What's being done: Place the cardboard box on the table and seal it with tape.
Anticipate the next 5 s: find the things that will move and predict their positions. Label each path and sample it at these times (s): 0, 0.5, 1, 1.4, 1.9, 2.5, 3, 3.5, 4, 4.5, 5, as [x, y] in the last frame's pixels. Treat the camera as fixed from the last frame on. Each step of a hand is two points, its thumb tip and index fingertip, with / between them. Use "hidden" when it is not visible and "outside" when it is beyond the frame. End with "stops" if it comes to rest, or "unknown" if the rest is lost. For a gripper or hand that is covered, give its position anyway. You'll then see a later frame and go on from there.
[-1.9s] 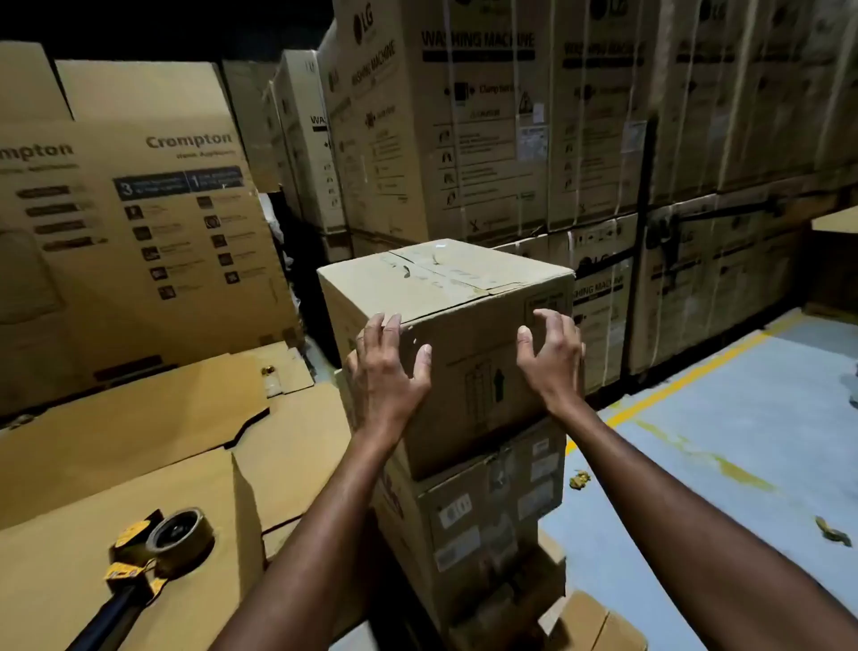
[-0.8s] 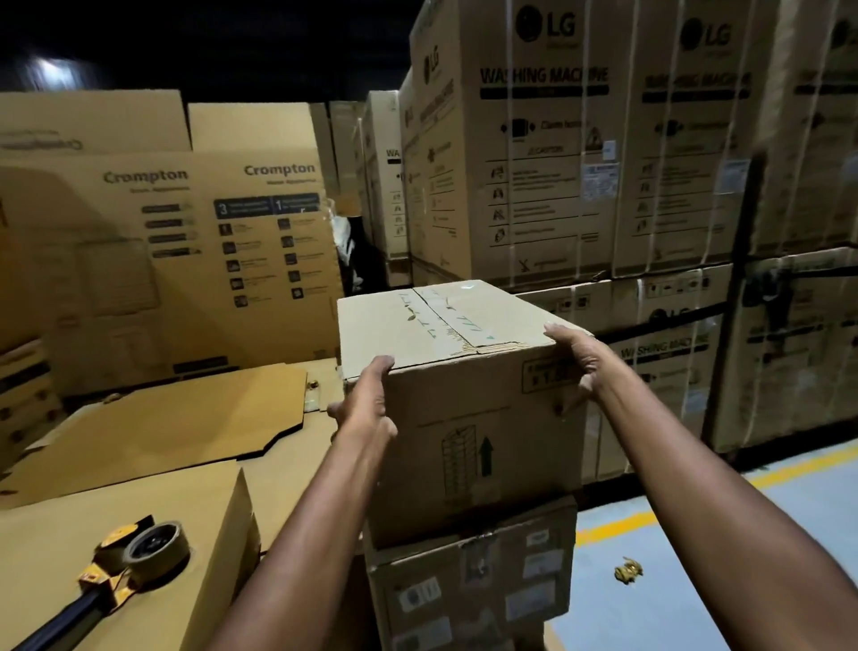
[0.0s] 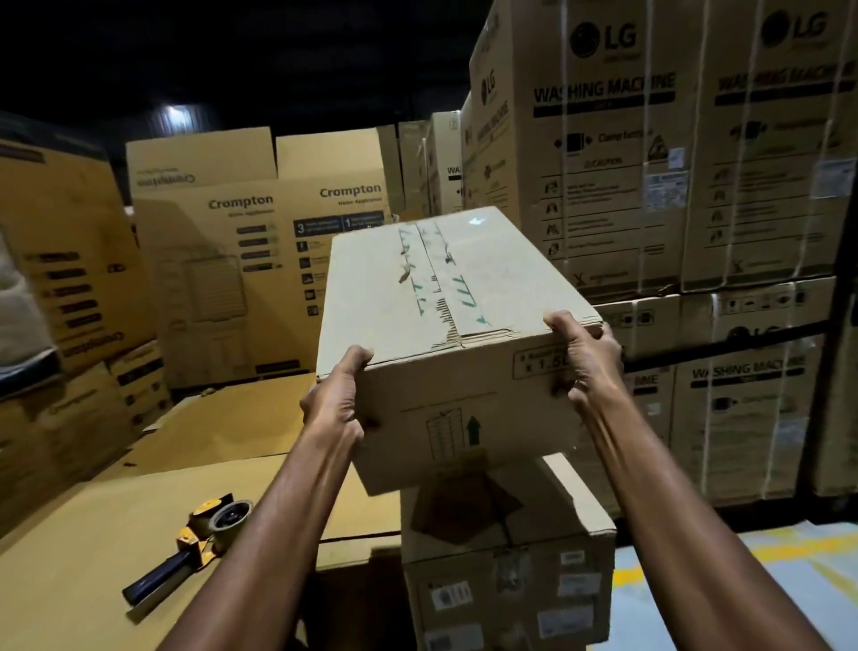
cardboard box with green markings: [453, 349] [232, 341] [10, 414] outside outside outside outside outside outside [37, 542] [53, 524]
yellow and black tape dispenser with tape roll: [198, 544] [198, 544] [198, 544] [198, 544] [198, 544] [198, 544] [198, 544] [198, 535] [162, 445] [84, 405] [96, 388]
left hand: [374, 347]/[351, 373] [87, 369]/[86, 387] outside outside outside outside outside outside outside outside outside
right hand: [547, 309]/[589, 316] [311, 330]/[375, 333] [72, 387]/[170, 386] [36, 410]/[117, 408] outside/[45, 479] [29, 501]/[28, 525] [157, 541]/[161, 554] [157, 550]/[151, 557] [108, 464]/[112, 473] [26, 439]/[51, 444] [56, 424]/[63, 424]

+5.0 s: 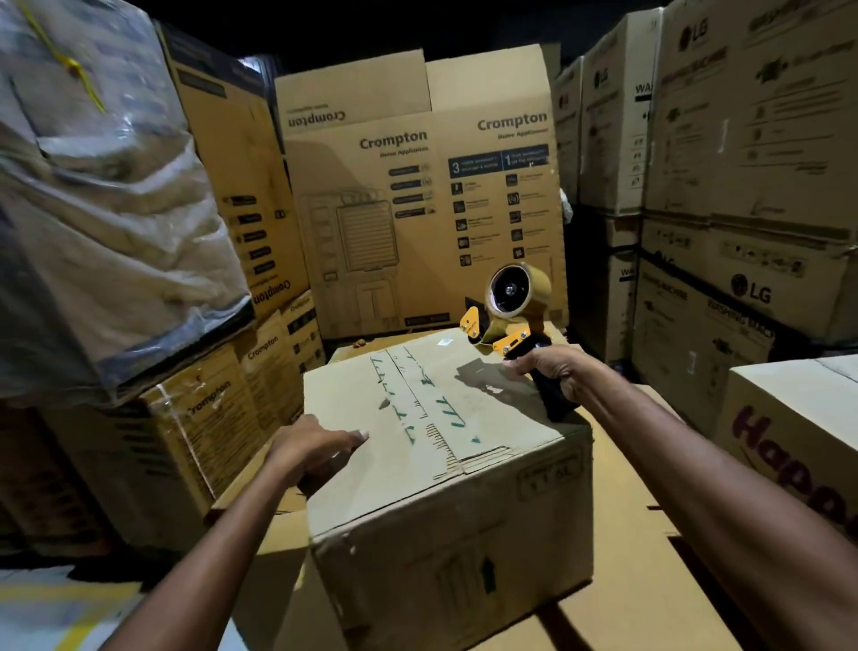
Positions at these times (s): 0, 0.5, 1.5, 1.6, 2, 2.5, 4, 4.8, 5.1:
cardboard box with green markings: [445, 483] [503, 483] [494, 471] stops
yellow and black tape dispenser with tape roll: [513, 329] [540, 332] [431, 304] [428, 303] [427, 305] [413, 320] [421, 346] stops
left hand: [365, 434]/[332, 440] [495, 466]/[431, 447] [395, 347]/[398, 338] [393, 341]/[401, 342] [391, 333]/[417, 361] [399, 350]/[402, 353] [393, 365]/[380, 369] [398, 360]/[394, 368] [398, 368]/[397, 373]
right hand: [503, 371]/[515, 372] [555, 370]/[563, 364] [440, 342]/[448, 342] [437, 339]/[447, 338] [436, 341]/[444, 341] [430, 354]/[438, 355] [450, 379]/[459, 380] [453, 383]/[464, 384] [455, 384]/[468, 384]

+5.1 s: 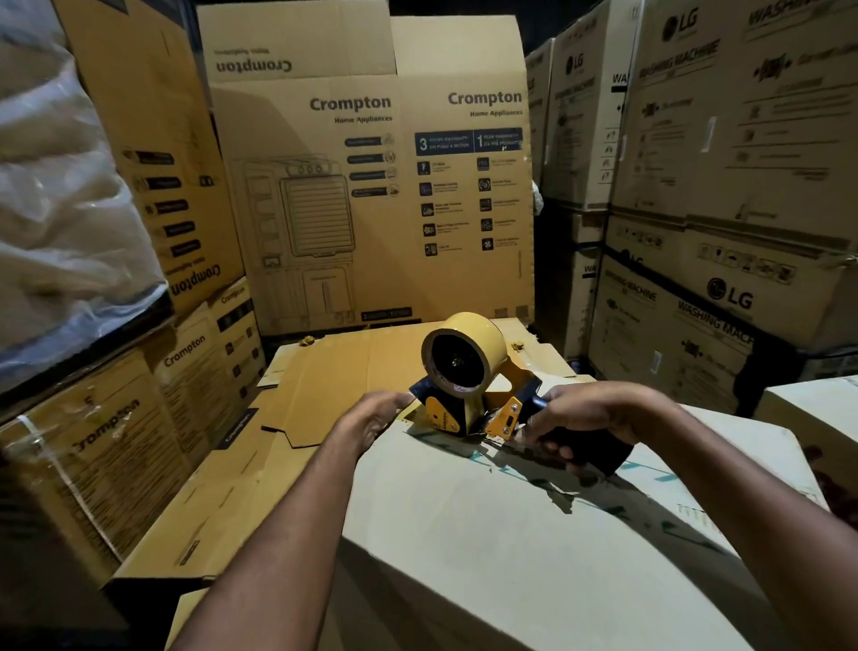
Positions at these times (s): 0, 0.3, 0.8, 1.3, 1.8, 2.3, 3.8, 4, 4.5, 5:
yellow and black tape dispenser with tape roll: [483, 397] [485, 399] [483, 401] [496, 405] [553, 421] [567, 425] [768, 490] [778, 495] [686, 468] [662, 466]
left hand: [409, 406]/[409, 416] [381, 397]/[394, 392] [431, 435]/[430, 434] [422, 428]/[430, 411] [446, 438]/[453, 409] [477, 450]/[476, 421] [547, 470]/[551, 442] [552, 477]/[552, 446] [532, 468]/[521, 447] [525, 477]/[528, 476]
right hand: [524, 449]/[545, 450] [524, 461]/[544, 461] [521, 457]/[553, 459] [536, 459]/[565, 452] [606, 481]/[615, 495] [604, 489]/[644, 486] [847, 568]/outside [853, 583]/outside [738, 544]/[742, 569] [700, 539]/[720, 551]

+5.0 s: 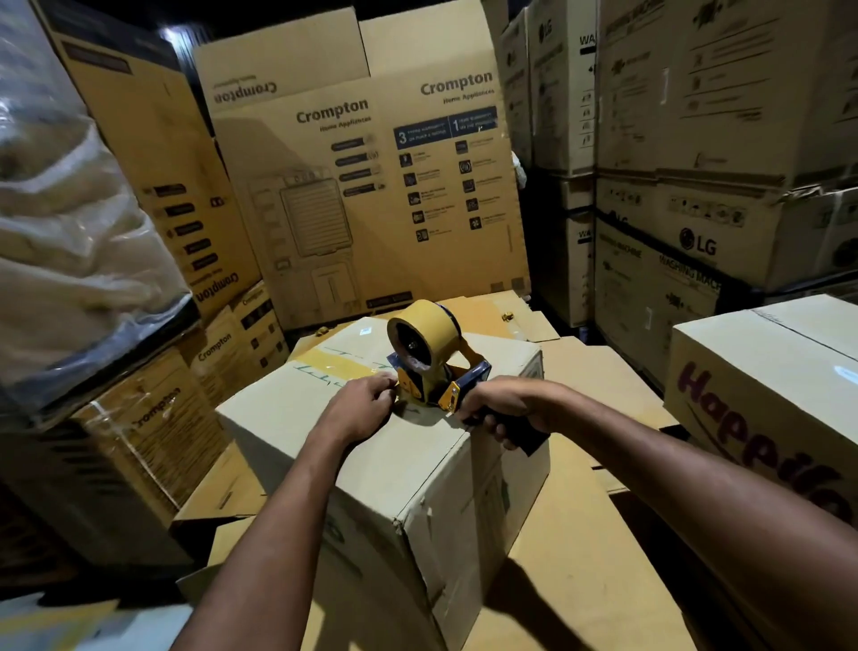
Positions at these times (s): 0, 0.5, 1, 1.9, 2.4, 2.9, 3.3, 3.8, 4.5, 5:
cardboard box with green markings: [395, 463] [395, 463] [395, 463] [395, 463] [395, 463] [395, 463] [395, 463] [357, 461] [354, 451] [354, 451]
yellow and black tape dispenser with tape roll: [441, 372] [496, 384] [492, 383] [513, 428] [504, 435] [500, 456] [528, 482] [570, 498] [555, 529] [556, 517]
left hand: [382, 395]/[397, 398] [396, 389]/[406, 384] [477, 452]/[469, 397] [441, 448]/[435, 389] [454, 452]/[439, 402] [448, 451]/[431, 390] [445, 461]/[428, 390] [329, 482]/[354, 413] [336, 484]/[355, 413] [351, 472]/[356, 411]
right hand: [468, 417]/[473, 422] [539, 435]/[550, 438] [531, 439]/[548, 438] [559, 499]/[573, 497] [558, 507]/[561, 504] [506, 532]/[527, 533] [535, 558]/[563, 552] [530, 518]/[555, 533] [512, 553]/[533, 606] [418, 469]/[435, 438]

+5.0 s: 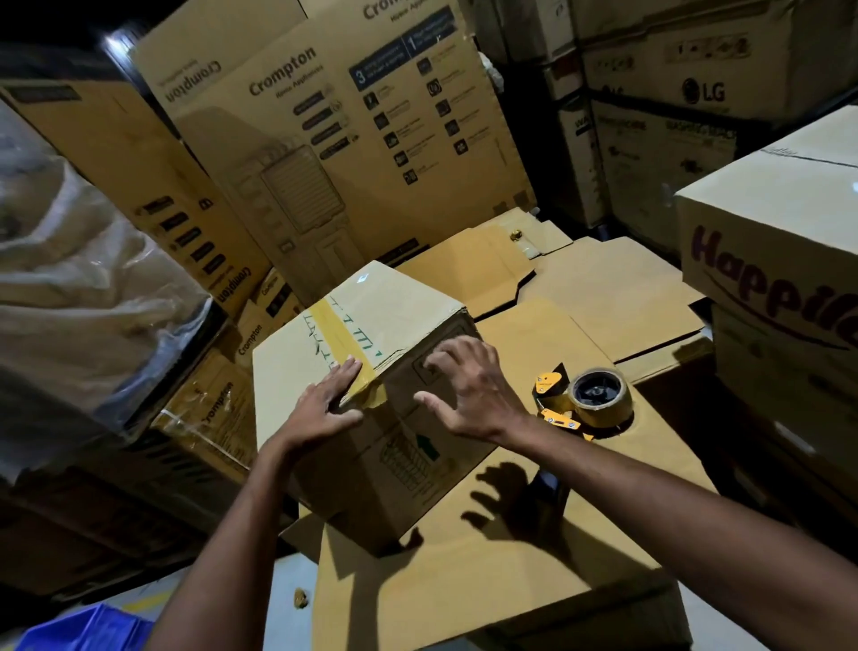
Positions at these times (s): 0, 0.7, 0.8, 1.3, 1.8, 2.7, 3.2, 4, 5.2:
left hand: [365, 410]/[361, 358] [367, 389]/[362, 360] [369, 396]/[362, 360] [373, 406]/[362, 359] [353, 350]/[357, 331] [333, 325]/[337, 312] [317, 305]/[316, 298] [330, 342]/[340, 325] [376, 411]/[351, 357]
right hand: [422, 393]/[433, 363] [375, 385]/[389, 349] [380, 388]/[389, 348] [384, 394]/[386, 347] [367, 354]/[390, 351] [338, 315]/[355, 292] [339, 316]/[357, 293] [343, 309]/[359, 287] [360, 368]/[363, 346]

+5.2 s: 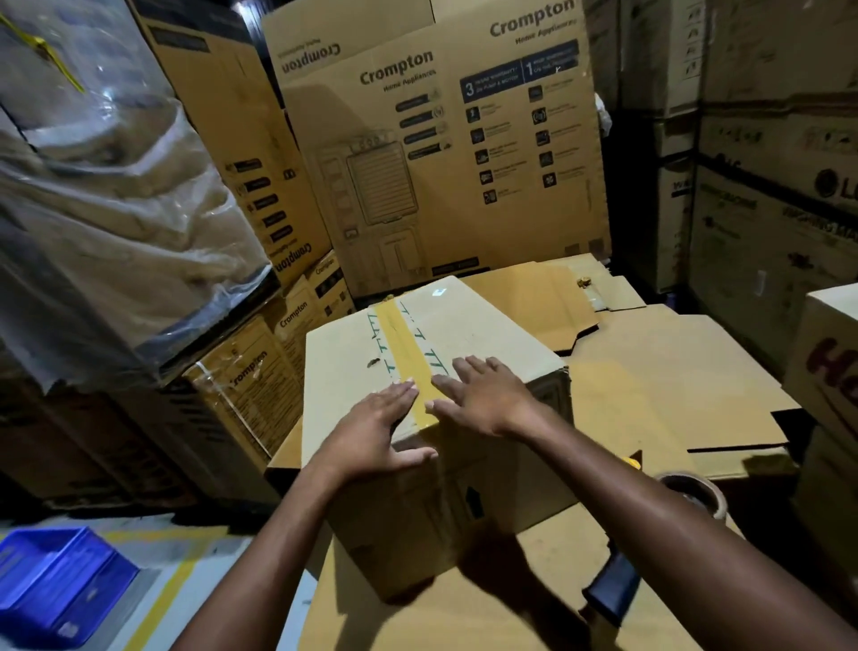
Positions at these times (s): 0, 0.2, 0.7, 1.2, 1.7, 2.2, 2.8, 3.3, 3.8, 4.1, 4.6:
cardboard box with green markings: [436, 423] [436, 423] [436, 423] [436, 423] [436, 423] [414, 420] [456, 392] [505, 391] [490, 395] stops
yellow and black tape dispenser with tape roll: [657, 517] [657, 517] [657, 517] [649, 522] [664, 504] [712, 418] [662, 359] [577, 326] [499, 290] [449, 279] [406, 293]
left hand: [436, 450]/[419, 380] [449, 453]/[417, 386] [482, 491]/[409, 420] [482, 483]/[406, 423] [539, 421]/[466, 395] [582, 368]/[523, 372] [552, 414]/[506, 398] [504, 378]/[478, 322] [411, 354]/[404, 344] [379, 318]/[419, 346] [364, 333]/[365, 329]
right hand: [430, 398]/[433, 370] [447, 425]/[451, 387] [592, 492]/[597, 462] [600, 533]/[590, 547] [621, 507]/[633, 519] [676, 441]/[709, 464] [638, 394]/[663, 413] [553, 370]/[584, 380] [473, 332]/[495, 339] [432, 324]/[447, 326] [395, 342]/[409, 345]

